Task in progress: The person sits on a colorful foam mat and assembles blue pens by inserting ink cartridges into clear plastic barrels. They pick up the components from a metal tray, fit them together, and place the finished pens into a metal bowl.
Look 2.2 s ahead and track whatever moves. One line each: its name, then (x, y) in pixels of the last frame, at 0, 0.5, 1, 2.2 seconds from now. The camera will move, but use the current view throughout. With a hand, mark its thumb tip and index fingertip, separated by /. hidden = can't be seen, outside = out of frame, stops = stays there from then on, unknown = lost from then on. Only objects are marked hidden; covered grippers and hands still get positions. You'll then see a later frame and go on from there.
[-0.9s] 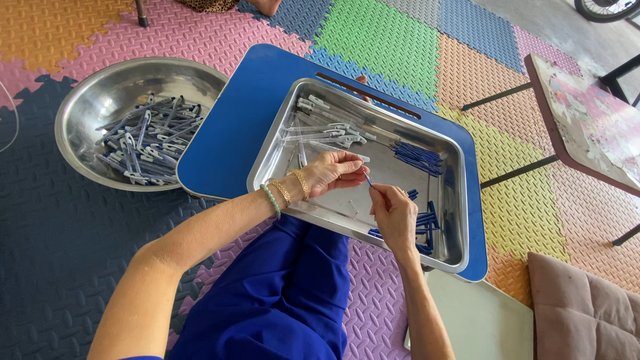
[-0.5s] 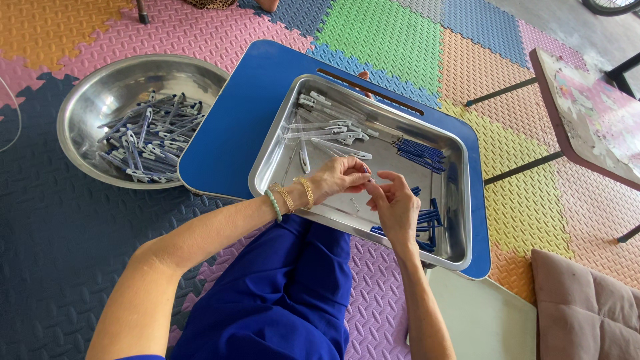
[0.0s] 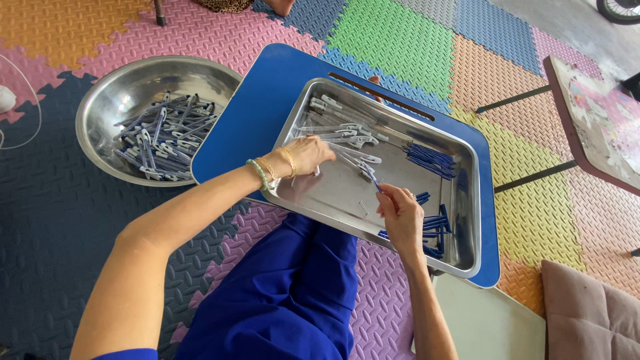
blue ink cartridge: (377, 186) (359, 192) (361, 196) hidden
clear pen barrel with white clip: (316, 165) (320, 171) (335, 174) (380, 166)
left hand: (324, 164)/(333, 159) (321, 164)/(320, 168) (333, 173)/(338, 172) (366, 171)/(378, 160)
right hand: (384, 195)/(380, 185) (370, 203)/(367, 198) (373, 207)/(369, 201) (417, 184)/(416, 171)

